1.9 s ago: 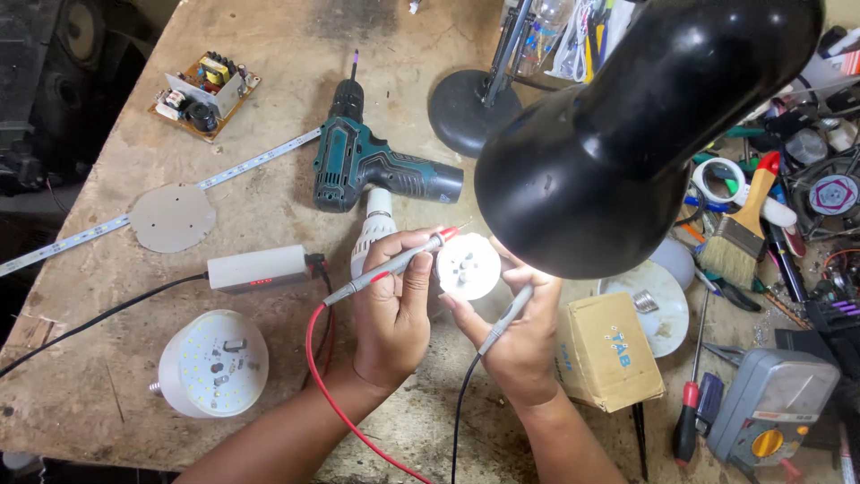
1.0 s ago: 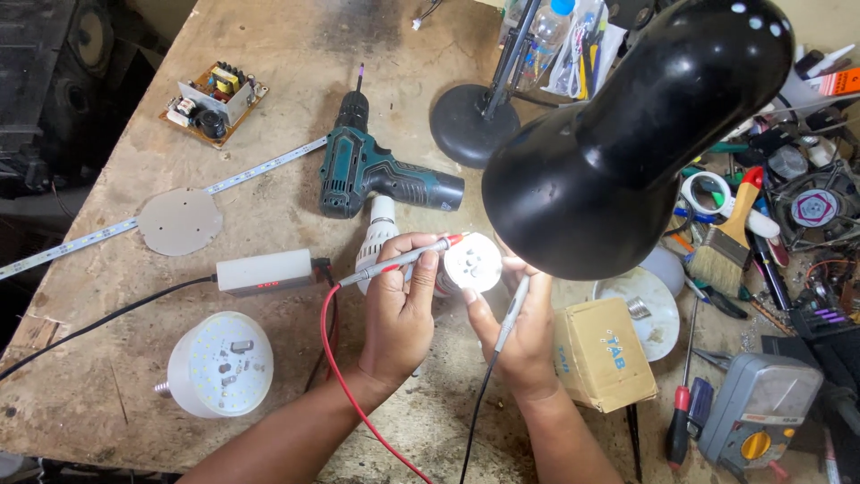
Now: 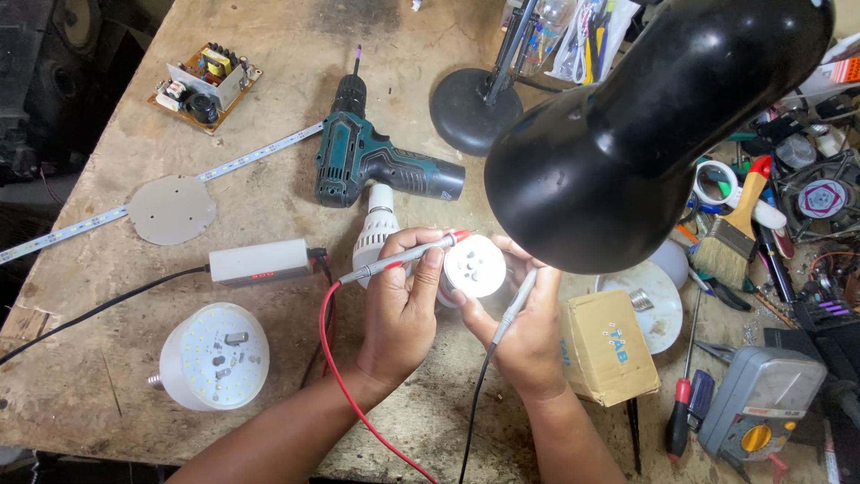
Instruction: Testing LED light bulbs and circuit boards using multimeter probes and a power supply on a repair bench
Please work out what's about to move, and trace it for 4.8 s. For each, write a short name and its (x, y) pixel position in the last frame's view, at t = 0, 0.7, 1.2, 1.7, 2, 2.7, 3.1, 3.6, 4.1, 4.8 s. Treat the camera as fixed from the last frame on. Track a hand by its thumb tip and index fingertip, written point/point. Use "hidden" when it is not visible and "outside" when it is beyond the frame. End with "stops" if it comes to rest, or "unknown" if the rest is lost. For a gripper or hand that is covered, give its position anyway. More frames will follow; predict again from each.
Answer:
grey test probe with black tip and black lead: (516, 307) (577, 336) (580, 316) (559, 316) (558, 319) (557, 311) (551, 308) stops
left hand: (430, 245)/(437, 234) (433, 255)/(441, 241) (428, 257)/(437, 250) (433, 262)/(439, 255) stops
right hand: (452, 296)/(508, 247) (567, 285)/(550, 249) (539, 277)/(536, 262) (522, 286)/(515, 272) (525, 292)/(519, 276) (517, 282)/(513, 268) (511, 277)/(508, 263) stops

